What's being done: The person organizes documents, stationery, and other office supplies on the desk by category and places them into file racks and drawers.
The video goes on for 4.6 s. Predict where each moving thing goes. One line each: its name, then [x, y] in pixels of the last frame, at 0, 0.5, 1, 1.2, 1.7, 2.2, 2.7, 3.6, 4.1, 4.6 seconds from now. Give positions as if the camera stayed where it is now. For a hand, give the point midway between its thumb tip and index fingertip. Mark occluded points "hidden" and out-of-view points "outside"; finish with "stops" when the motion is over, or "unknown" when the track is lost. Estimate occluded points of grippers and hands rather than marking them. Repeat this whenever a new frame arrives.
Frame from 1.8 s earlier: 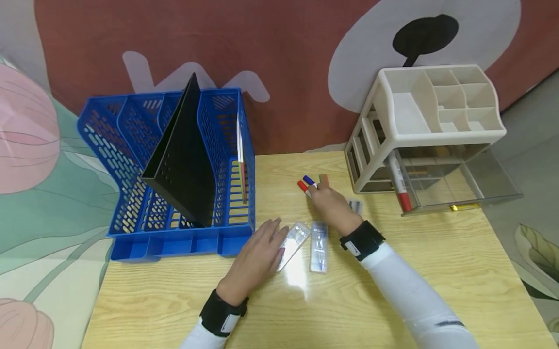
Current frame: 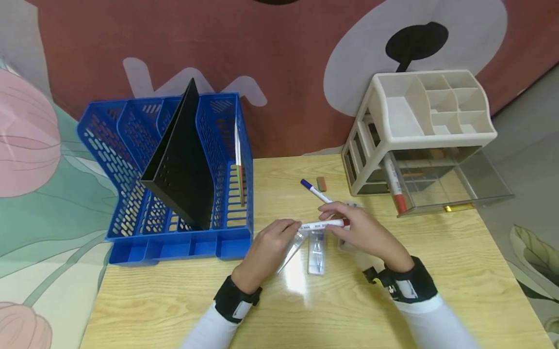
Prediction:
white marker with red cap: [320, 225] [323, 216] [329, 216] [341, 216] [401, 211] [458, 185] [457, 176] [422, 175] [410, 177] [402, 177]
left hand: [301, 229] [309, 228] [319, 232] [315, 231] [302, 227] [296, 231] [295, 234] [298, 235] [299, 234] [296, 228]
right hand: [325, 220] [322, 220] [327, 220] [337, 218] [402, 218] [465, 195] [468, 182] [423, 173] [411, 177] [407, 173]

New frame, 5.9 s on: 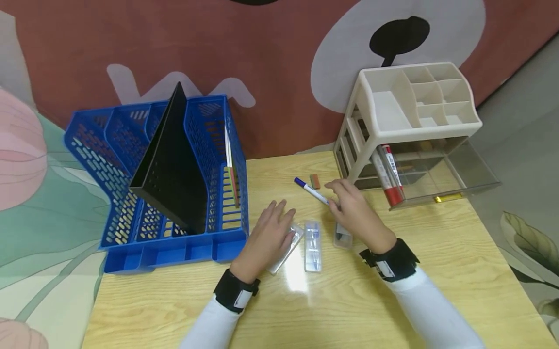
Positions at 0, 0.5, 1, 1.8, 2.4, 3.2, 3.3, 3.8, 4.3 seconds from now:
white marker with blue cap: [314, 193] [314, 193] [311, 196] [318, 211] [319, 205] [332, 210] [332, 210] [359, 215] [408, 209]
left hand: [296, 222] [299, 216] [302, 210] [306, 212] [306, 213] [329, 225] [329, 227] [324, 225] [307, 226]
right hand: [330, 194] [325, 198] [328, 202] [334, 213] [338, 201] [332, 214] [332, 215] [360, 216] [411, 212]

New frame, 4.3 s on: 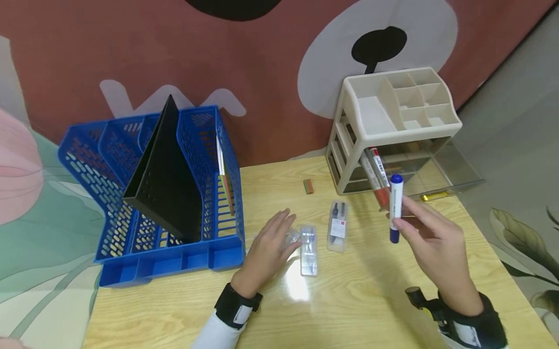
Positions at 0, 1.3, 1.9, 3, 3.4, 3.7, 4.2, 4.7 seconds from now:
white marker with blue cap: [396, 208] [417, 159] [408, 168] [389, 173] stops
left hand: [301, 230] [286, 250] [285, 253] [284, 255] [284, 253] [283, 249] [294, 239] [312, 241]
right hand: [398, 211] [424, 162] [407, 165] [391, 167] [391, 166] [402, 164] [452, 167] [466, 192]

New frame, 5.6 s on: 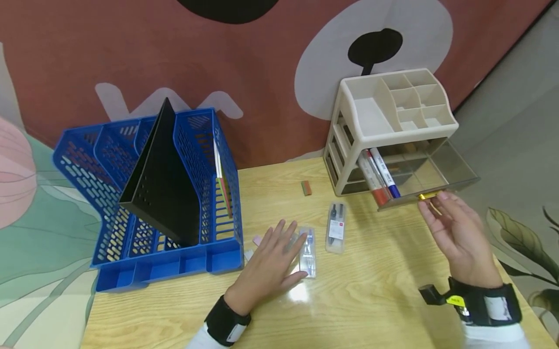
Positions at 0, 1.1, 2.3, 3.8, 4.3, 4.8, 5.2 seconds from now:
clear drawer with gold handle: hidden [383, 172] [383, 172] [387, 175] [395, 183] [400, 189] [401, 192]
left hand: [309, 255] [287, 262] [282, 259] [295, 237] [296, 235] [297, 235] [292, 232]

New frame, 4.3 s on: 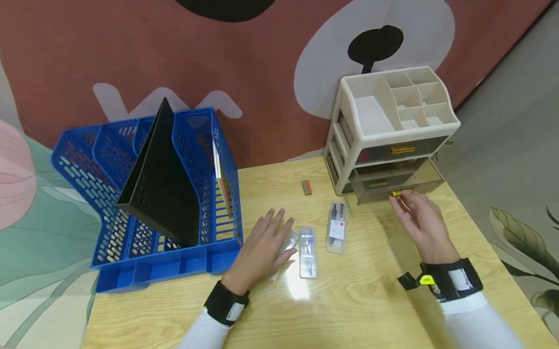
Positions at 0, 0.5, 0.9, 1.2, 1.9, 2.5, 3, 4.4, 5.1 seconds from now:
clear drawer with gold handle: [396, 182] [401, 189] stops
left hand: [296, 236] [297, 235] [292, 232] [284, 228] [259, 224] [262, 251] [266, 266] [264, 258] [276, 247]
right hand: [407, 193] [419, 205] [421, 212] [428, 214] [415, 213] [345, 215] [324, 215] [325, 226] [321, 231]

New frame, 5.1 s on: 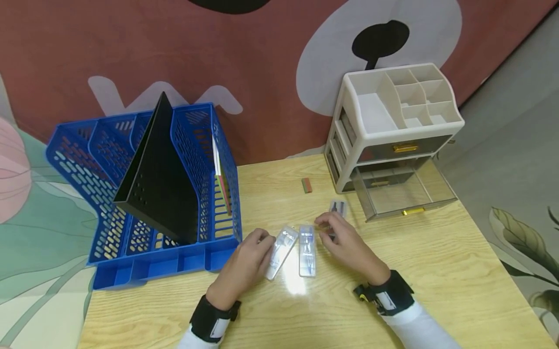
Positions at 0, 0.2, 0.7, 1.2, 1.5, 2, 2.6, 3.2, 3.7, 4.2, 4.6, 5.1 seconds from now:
small white eraser: hidden hidden [304, 230] [311, 234] [315, 234] [344, 223] [383, 186] [375, 188] stops
left hand: [276, 245] [280, 240] [304, 236] [315, 235] [318, 236] [295, 233] [287, 241] [280, 258] [274, 266] [269, 258] [259, 251] [243, 245]
right hand: [321, 230] [321, 230] [312, 235] [314, 236] [317, 237] [345, 224] [382, 187] [374, 188] [373, 188] [355, 195] [318, 203] [279, 217]

